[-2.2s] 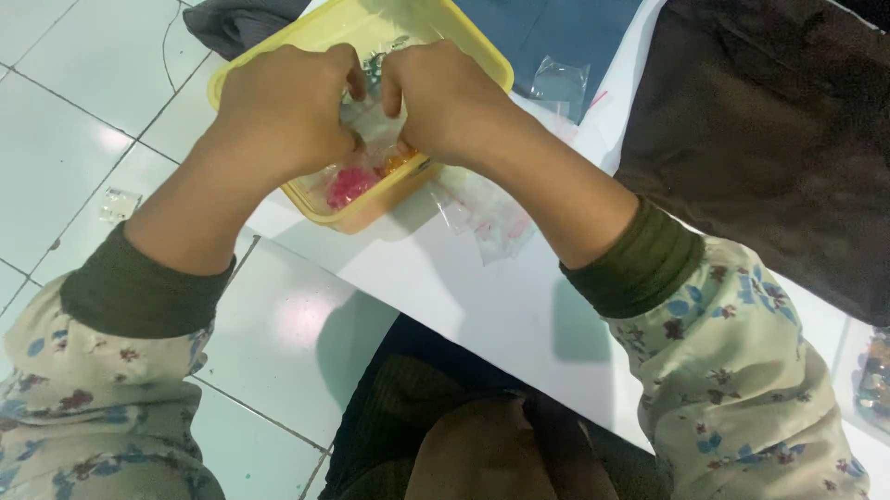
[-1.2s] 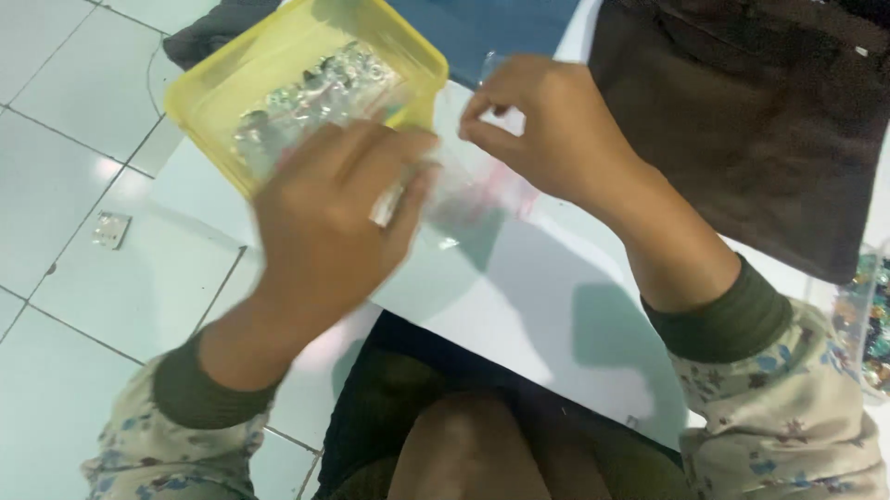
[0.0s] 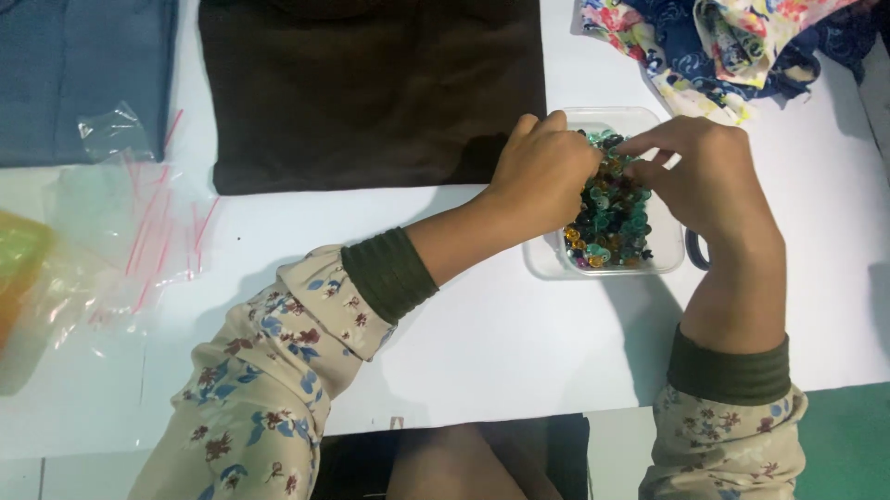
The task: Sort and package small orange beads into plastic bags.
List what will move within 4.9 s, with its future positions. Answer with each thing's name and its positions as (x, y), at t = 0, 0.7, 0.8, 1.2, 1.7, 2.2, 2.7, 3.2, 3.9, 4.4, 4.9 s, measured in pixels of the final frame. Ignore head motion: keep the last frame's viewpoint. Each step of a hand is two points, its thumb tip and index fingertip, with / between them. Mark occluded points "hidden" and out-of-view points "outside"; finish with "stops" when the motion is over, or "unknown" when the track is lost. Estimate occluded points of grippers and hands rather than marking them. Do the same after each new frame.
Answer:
orange bead: hidden hidden hidden hidden (539, 173) (417, 217) (421, 213) stops
orange bead: hidden hidden hidden (622, 164) (560, 180) (499, 196) (441, 211) stops
left hand: (551, 180)/(567, 196) (562, 178)/(585, 180) (566, 180)/(590, 176) (572, 184)/(593, 168) (532, 183)/(531, 165) (405, 229)/(408, 203) (408, 227)/(405, 177) (410, 230)/(404, 172) (554, 167)/(566, 162) (564, 151)/(574, 170) (559, 152)/(572, 166)
right hand: (634, 168)/(620, 152) (632, 170)/(606, 163) (634, 164)/(607, 157) (634, 167)/(605, 147) (582, 139)/(579, 104) (433, 211)/(424, 212) (441, 216)/(420, 176) (440, 218)/(417, 171) (614, 154)/(605, 138) (612, 175)/(604, 175) (627, 172)/(594, 167)

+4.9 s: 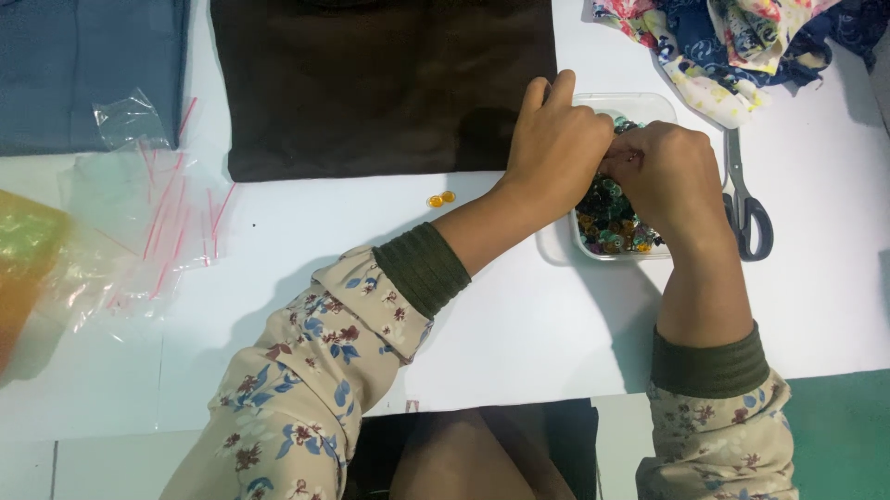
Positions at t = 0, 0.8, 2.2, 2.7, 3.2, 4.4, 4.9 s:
orange bead: hidden (527, 144) (433, 214) stops
left hand: (568, 142)/(581, 157) (522, 151)/(535, 132) (428, 227)/(428, 208) (481, 231)/(490, 214) (590, 192)/(598, 188) (579, 157)/(586, 169) (591, 154)/(594, 153)
right hand: (636, 162)/(603, 158) (579, 126)/(583, 129) (452, 211)/(444, 216) (622, 115)/(619, 110) (644, 156)/(631, 151) (636, 173)/(632, 160) (656, 147)/(636, 135)

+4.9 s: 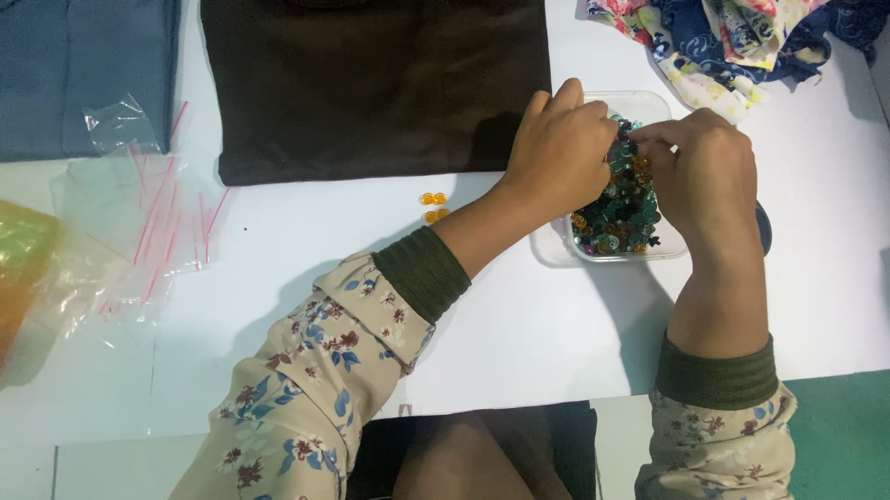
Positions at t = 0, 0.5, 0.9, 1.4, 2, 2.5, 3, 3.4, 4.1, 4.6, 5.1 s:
pink bead: hidden hidden hidden hidden hidden (595, 146) (496, 200) (423, 240) (511, 201) hidden hidden
pink bead: hidden hidden hidden hidden hidden hidden (526, 169) (445, 233) (567, 185) hidden hidden
left hand: (590, 153)/(594, 152) (581, 145)/(582, 156) (588, 129)/(597, 141) (609, 144)/(614, 134) (614, 124)/(626, 118) (586, 148)/(603, 149) (463, 198)/(455, 194) (429, 248)/(421, 238) (526, 211)/(511, 202) (577, 159)/(604, 162) (583, 158)/(599, 169)
right hand: (657, 145)/(636, 133) (629, 179)/(617, 166) (635, 135)/(617, 117) (622, 140)/(624, 133) (653, 171)/(617, 164) (615, 171)/(610, 161) (525, 160)/(547, 183) (453, 234)/(449, 226) (568, 194)/(568, 180) (662, 175)/(620, 163) (662, 176)/(616, 162)

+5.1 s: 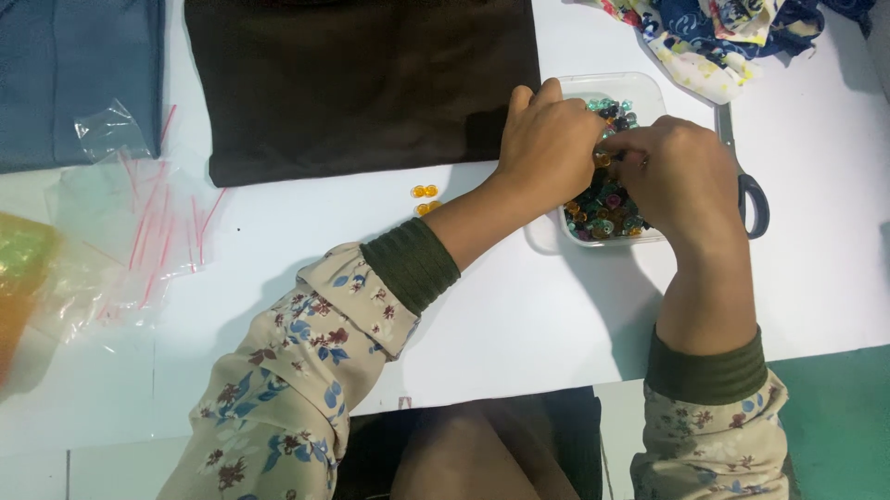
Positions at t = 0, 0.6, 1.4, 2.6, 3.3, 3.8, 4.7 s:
orange bead: hidden hidden (536, 142) (421, 222) hidden hidden hidden
orange bead: hidden hidden (594, 116) (438, 223) hidden hidden hidden
left hand: (570, 143)/(587, 154) (582, 155)/(587, 166) (540, 146)/(540, 136) (409, 229)/(414, 214) (442, 187)/(447, 172) (569, 148)/(584, 159) (588, 152)/(598, 164)
right hand: (649, 158)/(603, 146) (662, 157)/(614, 151) (604, 115)/(596, 113) (449, 224)/(447, 216) (455, 218)/(453, 218) (618, 161)/(600, 155) (656, 175)/(614, 165)

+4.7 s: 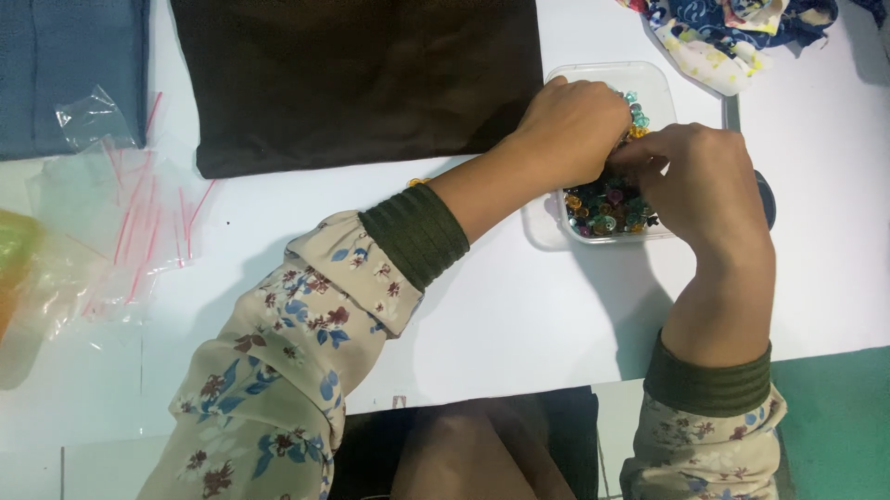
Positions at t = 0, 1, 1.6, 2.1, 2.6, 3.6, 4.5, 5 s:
small clear zip bag: hidden hidden hidden hidden hidden (93, 225) (89, 233) (224, 209)
orange bead: hidden (543, 170) hidden hidden (419, 225) stops
orange bead: hidden (575, 130) (493, 186) (436, 226) stops
left hand: (588, 142)/(598, 154) (534, 177)/(529, 168) (412, 239)/(405, 232) (414, 244)/(399, 239) (408, 240)/(394, 230) (106, 252)/(81, 167) (60, 195)/(56, 182) (208, 223)/(183, 189)
right hand: (658, 166)/(615, 156) (581, 130)/(571, 134) (427, 222)/(421, 220) (431, 226)/(424, 215) (441, 220)/(425, 214) (157, 235)/(59, 190) (118, 218)/(72, 169) (263, 198)/(255, 154)

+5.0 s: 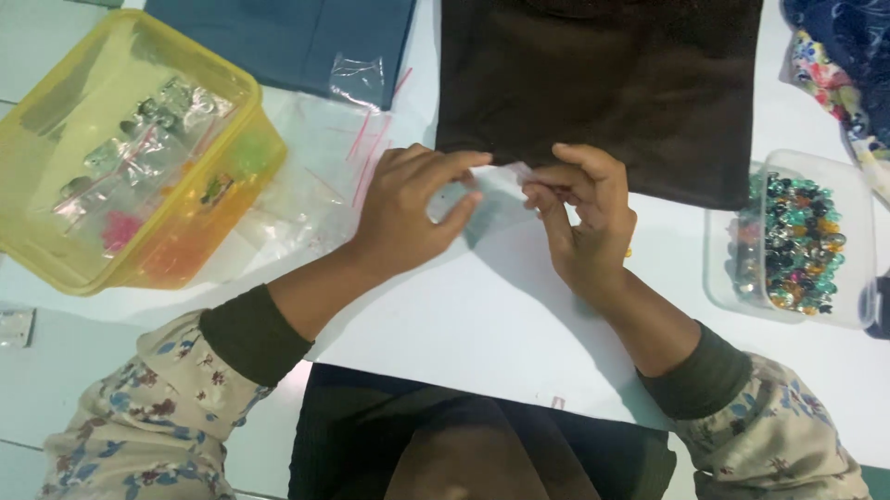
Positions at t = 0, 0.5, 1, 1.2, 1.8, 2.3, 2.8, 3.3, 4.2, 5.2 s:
small clear zip bag: (503, 187) (545, 221) (533, 226) (530, 229) (520, 245) (527, 239) (542, 214) (549, 212) (564, 218) (562, 219)
left hand: (481, 194)/(486, 162) (553, 192)/(546, 194) (546, 201)/(535, 196) (555, 206)/(539, 201) (570, 234)/(583, 191) (564, 241)/(577, 189) (574, 233)/(574, 177) (580, 237)/(580, 178) (585, 243)/(585, 167) (583, 241)/(585, 169)
right hand: (532, 187)/(561, 151) (565, 196)/(585, 164) (557, 212)/(567, 208) (553, 218)/(558, 201) (557, 228)/(550, 223) (561, 228)/(551, 227) (628, 186)/(623, 175) (615, 212)/(611, 199) (615, 188)/(626, 165) (620, 189)/(627, 176)

